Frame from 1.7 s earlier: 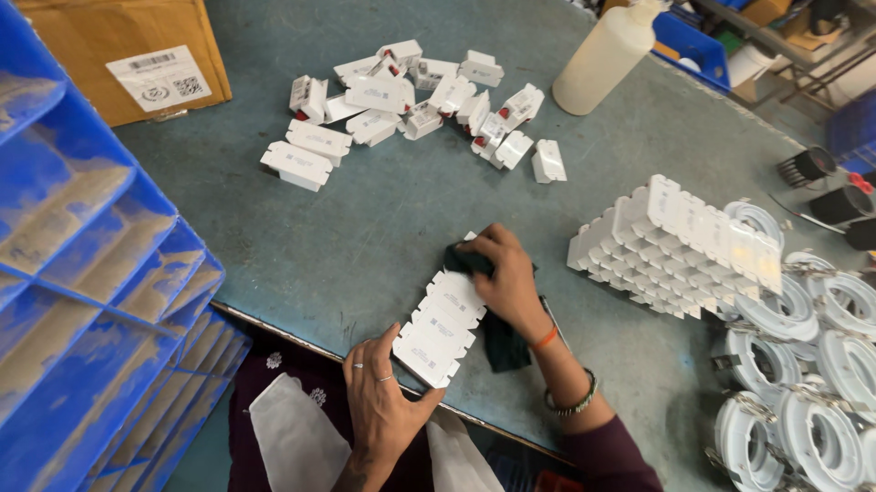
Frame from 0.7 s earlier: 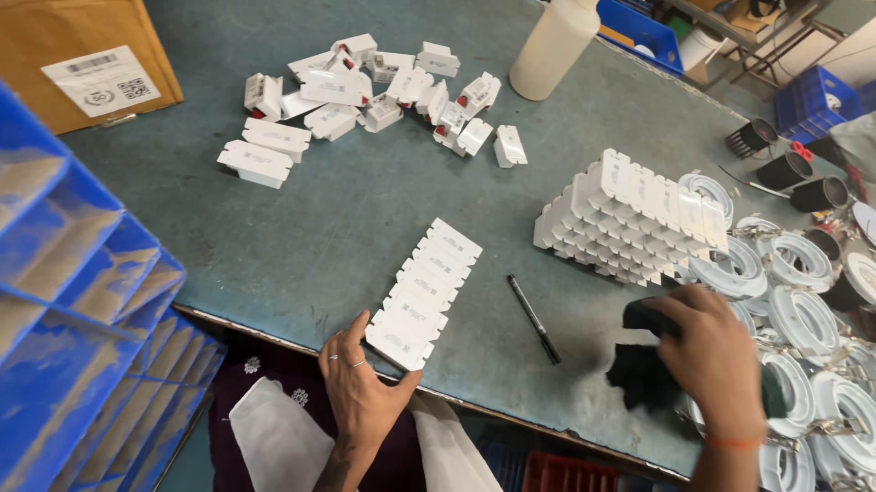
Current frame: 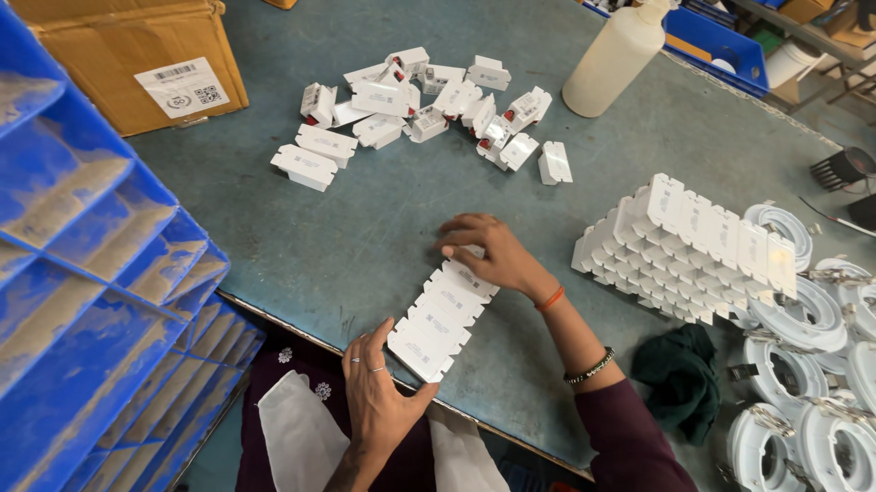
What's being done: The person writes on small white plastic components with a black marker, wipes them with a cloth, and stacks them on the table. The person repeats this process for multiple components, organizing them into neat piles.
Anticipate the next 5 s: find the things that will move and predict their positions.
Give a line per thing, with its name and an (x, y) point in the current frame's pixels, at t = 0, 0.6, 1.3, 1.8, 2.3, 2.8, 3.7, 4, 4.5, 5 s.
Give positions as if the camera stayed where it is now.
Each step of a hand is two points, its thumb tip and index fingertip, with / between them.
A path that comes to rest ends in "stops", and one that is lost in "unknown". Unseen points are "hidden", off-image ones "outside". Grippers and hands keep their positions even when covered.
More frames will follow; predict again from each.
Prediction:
row of white plastic components: (446, 312) (449, 311) (448, 309) (452, 315) (463, 320) (461, 327) stops
left hand: (435, 377)/(385, 320) (436, 378)/(388, 321) (436, 377)/(389, 319) (439, 379)/(391, 319) (445, 382)/(401, 320) (446, 383)/(400, 323) (446, 387)/(402, 326) (452, 397)/(405, 324) (442, 221)/(485, 210) (485, 242)/(517, 223)
right hand: (444, 253)/(436, 246) (437, 291)/(426, 290) (461, 249)/(448, 232) (495, 259)/(484, 243) (510, 268)/(497, 243) (472, 284)/(469, 275) (512, 269)/(505, 256) (518, 269)/(511, 251) (542, 309)/(563, 286) (529, 297)/(561, 281)

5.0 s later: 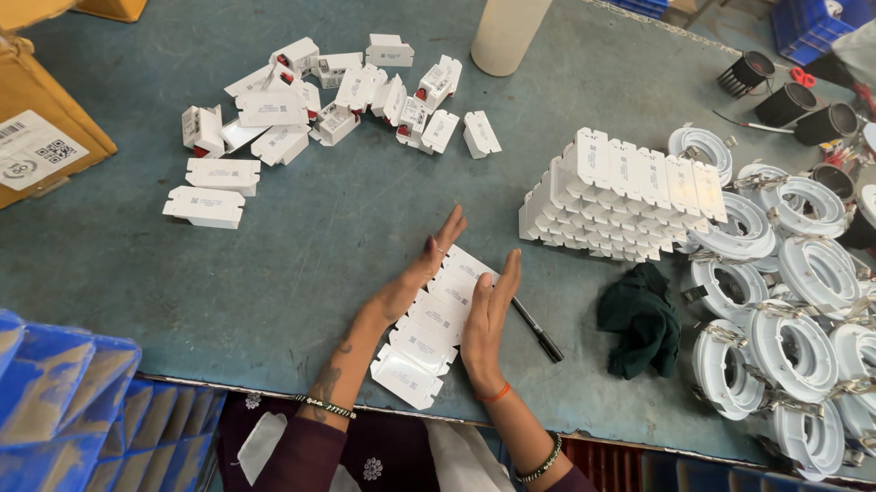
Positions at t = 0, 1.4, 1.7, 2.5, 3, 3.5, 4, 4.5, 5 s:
black marker: (534, 325) (514, 374) (750, 345) (495, 386) (475, 406) (481, 411) stops
left hand: (430, 237)/(458, 206) (477, 425)/(464, 415) (423, 437)/(436, 426) (421, 401)/(387, 350) (419, 402)/(395, 355) (419, 408)/(398, 356) stops
right hand: (488, 278)/(515, 251) (480, 410)/(479, 395) (696, 351)/(696, 341) (434, 378)/(436, 371) (416, 393)/(425, 390) (419, 396)/(430, 393) stops

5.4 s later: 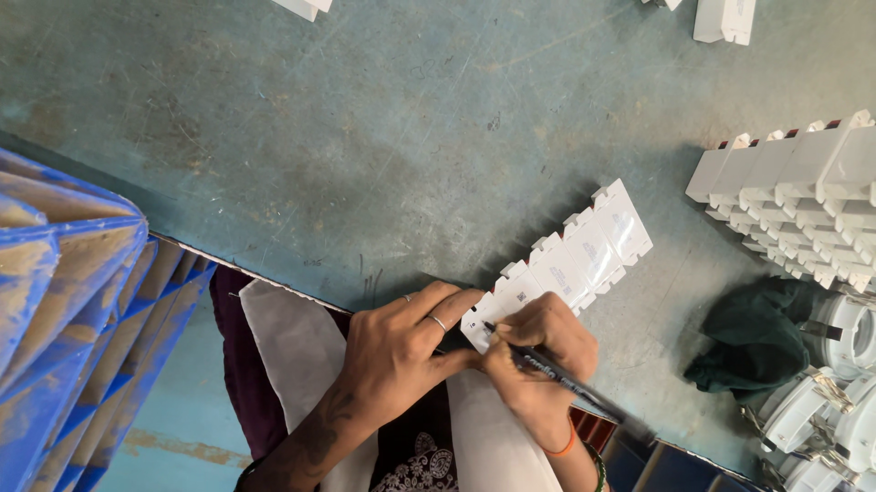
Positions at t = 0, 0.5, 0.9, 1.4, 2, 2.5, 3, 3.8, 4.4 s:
black marker: (565, 380) (564, 385) (565, 385) (566, 385) (568, 384) (608, 357) (587, 360) (586, 361) (601, 348)
left hand: (476, 355)/(477, 292) (477, 354)/(476, 291) (479, 355)/(476, 290) (476, 355)/(476, 291) (475, 355)/(475, 291) (489, 373)/(499, 278) stops
right hand: (500, 337)/(520, 346) (494, 332)/(512, 342) (496, 334)/(514, 340) (500, 332)/(519, 343) (503, 329)/(521, 342) (532, 312)/(550, 321) (517, 314)/(533, 320) (518, 313)/(536, 320) (531, 306)/(547, 311)

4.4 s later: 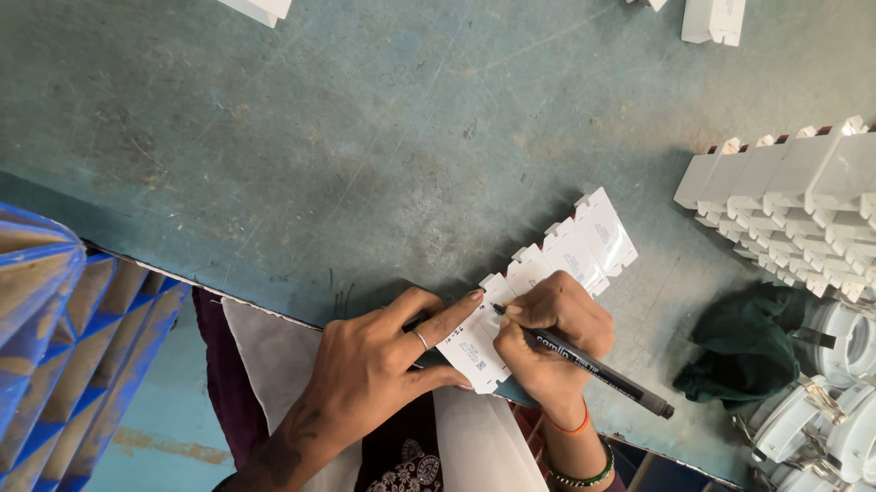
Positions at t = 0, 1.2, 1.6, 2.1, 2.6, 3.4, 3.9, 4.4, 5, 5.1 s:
black marker: (583, 361) (581, 363) (582, 358) (583, 361) (626, 346) (596, 346) (597, 344) (602, 341) stops
left hand: (468, 387)/(479, 295) (469, 389)/(479, 295) (469, 390)/(479, 296) (470, 391)/(478, 295) (483, 250)/(488, 233) (518, 258)/(510, 260) stops
right hand: (512, 316)/(528, 322) (511, 316)/(527, 321) (514, 309)/(530, 317) (516, 312)/(531, 319) (555, 304)/(572, 311) (528, 297)/(546, 304) (531, 295)/(548, 303) (538, 294)/(552, 298) stops

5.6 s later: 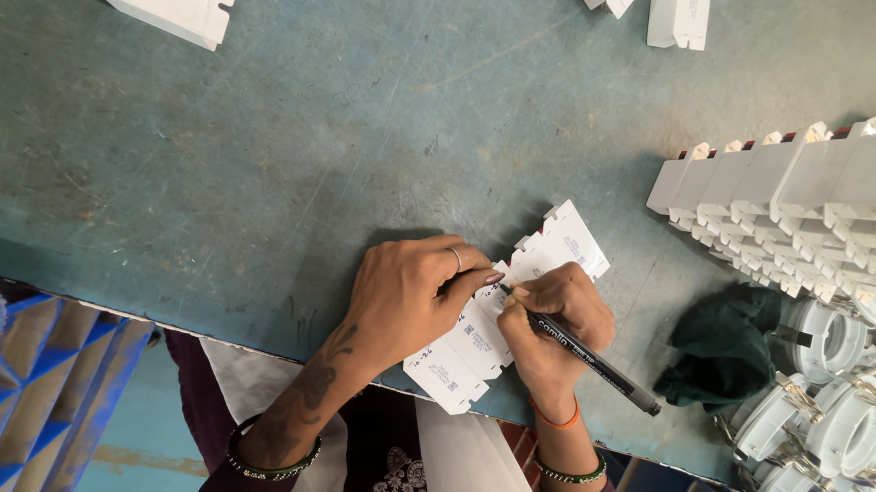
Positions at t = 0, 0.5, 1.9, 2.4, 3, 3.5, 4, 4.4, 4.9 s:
black marker: (579, 348) (581, 349) (605, 323) (605, 321) (608, 321) (606, 320) (607, 320) (606, 320) (669, 318)
left hand: (493, 271)/(483, 272) (493, 273)/(482, 273) (518, 245)/(508, 249) (518, 245)/(508, 249) (519, 245)/(507, 249) (517, 246)/(506, 249) (516, 245)/(507, 247) (514, 247)/(506, 249) (519, 231)/(510, 233)
right hand: (516, 295)/(533, 309) (516, 298)/(534, 311) (538, 283)/(551, 287) (541, 281)/(554, 285) (544, 278)/(558, 283) (544, 276)/(557, 279) (545, 273)/(560, 278) (545, 275)/(560, 280) (590, 274)/(603, 281)

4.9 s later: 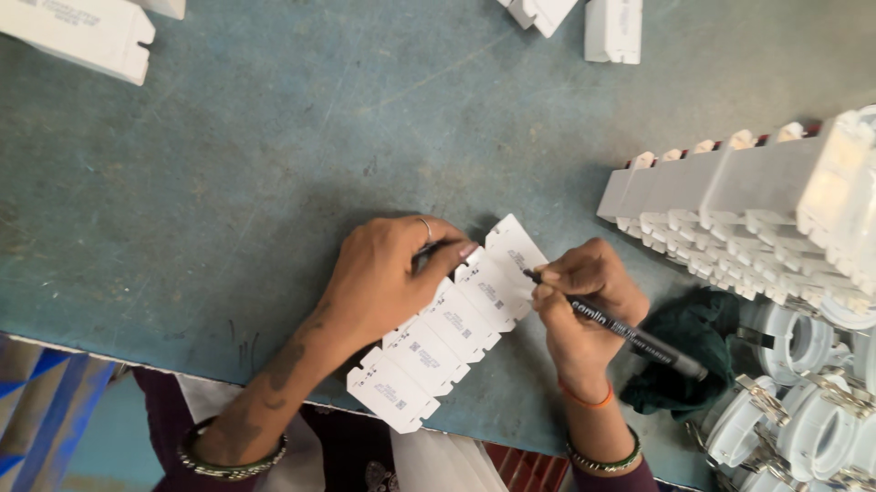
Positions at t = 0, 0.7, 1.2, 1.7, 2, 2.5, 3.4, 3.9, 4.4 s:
black marker: (617, 327) (578, 298) (578, 299) (580, 297) (580, 298) (581, 296) (583, 293) (585, 294) (636, 285)
left hand: (468, 246)/(462, 248) (488, 234)/(483, 231) (487, 234)/(483, 231) (486, 236)/(483, 233) (487, 237)/(484, 233) (487, 237)/(484, 233) (485, 237)/(485, 232) (488, 234)/(485, 232) (385, 190)/(405, 174)
right hand: (542, 286)/(554, 292) (517, 264)/(531, 269) (519, 264)/(533, 268) (520, 263)/(534, 269) (521, 264)/(535, 269) (522, 259)/(537, 269) (527, 254)/(539, 264) (529, 257)/(541, 266) (585, 234)/(587, 233)

